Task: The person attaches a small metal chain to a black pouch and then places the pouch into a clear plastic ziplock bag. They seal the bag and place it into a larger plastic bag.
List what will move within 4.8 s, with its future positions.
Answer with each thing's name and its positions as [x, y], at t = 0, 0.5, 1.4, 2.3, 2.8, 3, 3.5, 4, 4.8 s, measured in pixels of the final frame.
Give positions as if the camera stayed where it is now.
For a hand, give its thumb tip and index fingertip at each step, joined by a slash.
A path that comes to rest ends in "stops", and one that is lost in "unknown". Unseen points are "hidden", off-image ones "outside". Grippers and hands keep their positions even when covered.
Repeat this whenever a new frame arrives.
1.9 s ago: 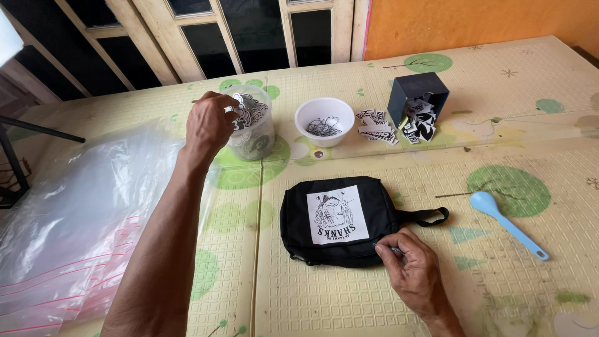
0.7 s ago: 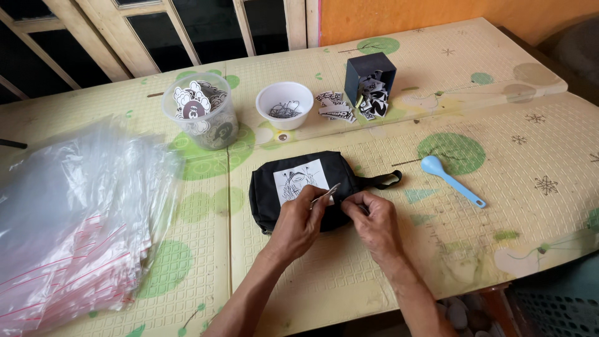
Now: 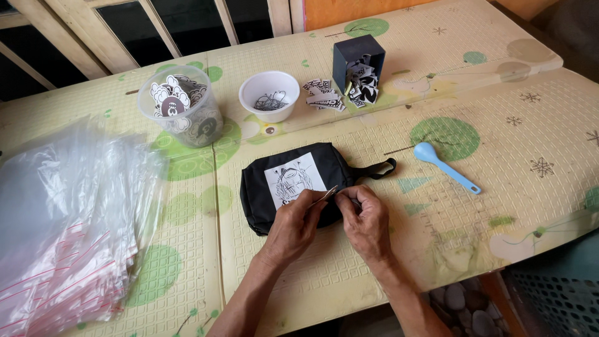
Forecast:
skull-and-crossbones paper tag: [325, 196] [329, 198] [329, 209] [334, 217] [322, 212] [323, 209] [322, 202] [326, 195] [326, 198]
left hand: [324, 204]/[327, 200] [329, 208]/[331, 200] [326, 202]/[318, 182] [333, 204]/[330, 205] [341, 233]/[322, 193] [331, 225]/[327, 201] [318, 206]/[328, 195] [334, 209]/[339, 193] [338, 203]/[336, 198]

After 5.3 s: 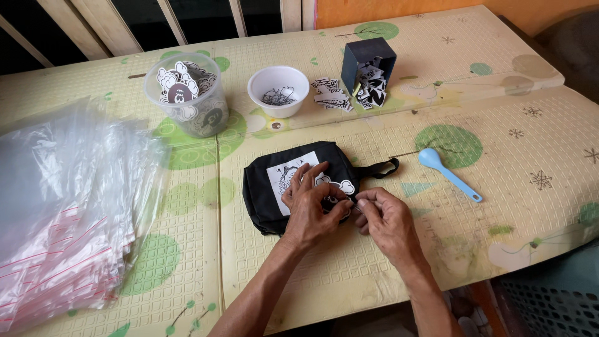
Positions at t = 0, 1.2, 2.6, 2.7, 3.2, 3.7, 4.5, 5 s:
left hand: [349, 205]/[343, 200] [342, 199]/[338, 199] [341, 197]/[339, 201] [342, 196]/[339, 201] [345, 200]/[342, 202] [346, 200]/[342, 200] [340, 188]/[337, 192] [337, 187]/[332, 194]
right hand: [362, 201]/[356, 200] [359, 199]/[356, 193] [349, 207]/[352, 213] [349, 207]/[353, 213] [350, 206]/[353, 213] [348, 204]/[353, 211] [365, 195]/[359, 195] [364, 210]/[360, 203]

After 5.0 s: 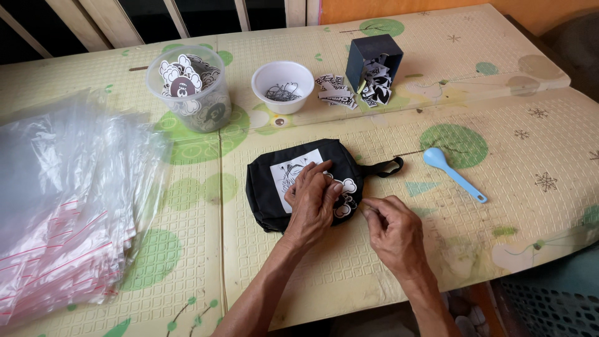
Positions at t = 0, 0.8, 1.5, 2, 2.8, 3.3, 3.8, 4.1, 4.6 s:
skull-and-crossbones paper tag: [337, 196] [339, 199] [346, 201] [348, 204] [343, 199] stops
thin gray tag string: hidden [373, 218] hidden hidden [365, 193] [366, 210] [364, 221] [363, 219] [358, 228]
left hand: [341, 186]/[336, 192] [333, 182]/[331, 190] [351, 195]/[347, 200] [364, 222]/[357, 202] [350, 218]/[355, 205] [350, 207]/[351, 203] stops
right hand: [368, 208]/[363, 202] [373, 211]/[372, 220] [352, 206]/[347, 209] [362, 199]/[359, 203] [366, 198]/[362, 202] [365, 199]/[360, 201] [369, 209]/[367, 203] [372, 211]/[368, 205] [358, 212]/[350, 209]

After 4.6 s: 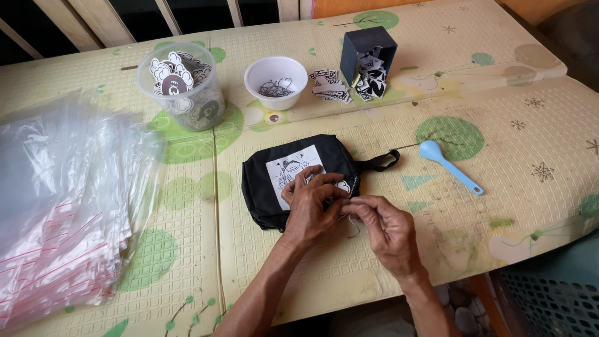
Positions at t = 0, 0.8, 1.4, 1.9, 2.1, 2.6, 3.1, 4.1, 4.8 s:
thin gray tag string: [354, 223] [352, 218] [349, 211] [350, 203] [348, 201] [348, 198] [350, 195] hidden hidden
left hand: [350, 203]/[346, 197] [347, 200]/[348, 196] [347, 201]/[347, 199] [346, 201]/[346, 201] [345, 200]/[344, 199] [345, 194]/[344, 192] [349, 206]/[350, 193] [331, 196]/[342, 190] [339, 204]/[342, 183]
right hand: [354, 207]/[346, 204] [351, 206]/[346, 209] [354, 199]/[349, 203] [355, 199]/[351, 197] [354, 200]/[348, 199] [353, 199]/[350, 200] [357, 190]/[348, 196] [357, 197]/[351, 199] [359, 198]/[358, 199]

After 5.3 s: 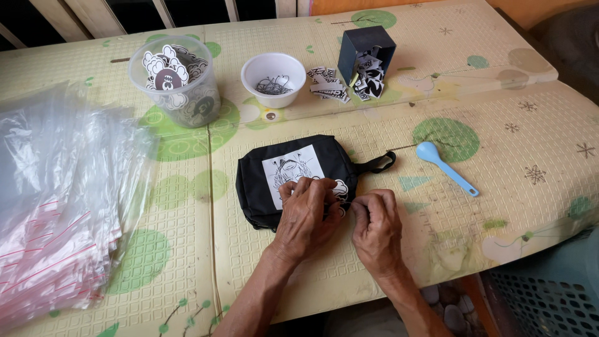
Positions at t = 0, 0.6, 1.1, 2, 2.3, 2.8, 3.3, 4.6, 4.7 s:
skull-and-crossbones paper tag: [332, 195] [333, 195] [329, 191] [329, 190] [329, 190] [325, 190] [324, 190] [319, 203] [319, 203]
left hand: [332, 206]/[335, 186] [334, 205]/[338, 190] [330, 198]/[334, 190] [325, 200]/[332, 191] [331, 195]/[330, 195] [320, 192]/[317, 197] [318, 195]/[314, 199] [265, 203]/[248, 184] [266, 204]/[248, 185]
right hand: [356, 201]/[356, 205] [360, 204]/[354, 184] [354, 206]/[352, 205] [353, 211]/[350, 209] [352, 211]/[350, 209] [359, 218]/[346, 214] [352, 218]/[347, 219] [333, 89]/[330, 87] [331, 87]/[327, 88]

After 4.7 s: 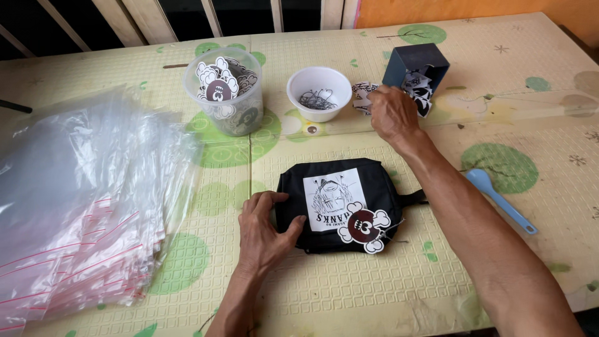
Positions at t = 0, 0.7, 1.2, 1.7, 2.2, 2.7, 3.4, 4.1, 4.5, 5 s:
white NAWRI sticker: hidden [372, 100] [339, 202] [341, 253] [334, 254] [324, 228] [326, 195] [323, 199] stops
left hand: [303, 222]/[286, 200] [300, 220]/[285, 199] [332, 217]/[323, 202] [328, 243]/[325, 238] [320, 248]/[319, 242] [306, 232]/[308, 221] [306, 238]/[295, 222] [302, 240]/[294, 221] [297, 239]/[288, 221] [351, 245]/[325, 206]
right hand: [374, 105]/[369, 105] [375, 99]/[375, 98] [349, 202]/[343, 208] [353, 250]/[344, 249] [347, 250]/[343, 257] [342, 227]/[337, 222] [346, 200]/[347, 188] [354, 261]/[350, 213] [343, 255]/[347, 215] [342, 263]/[350, 208]

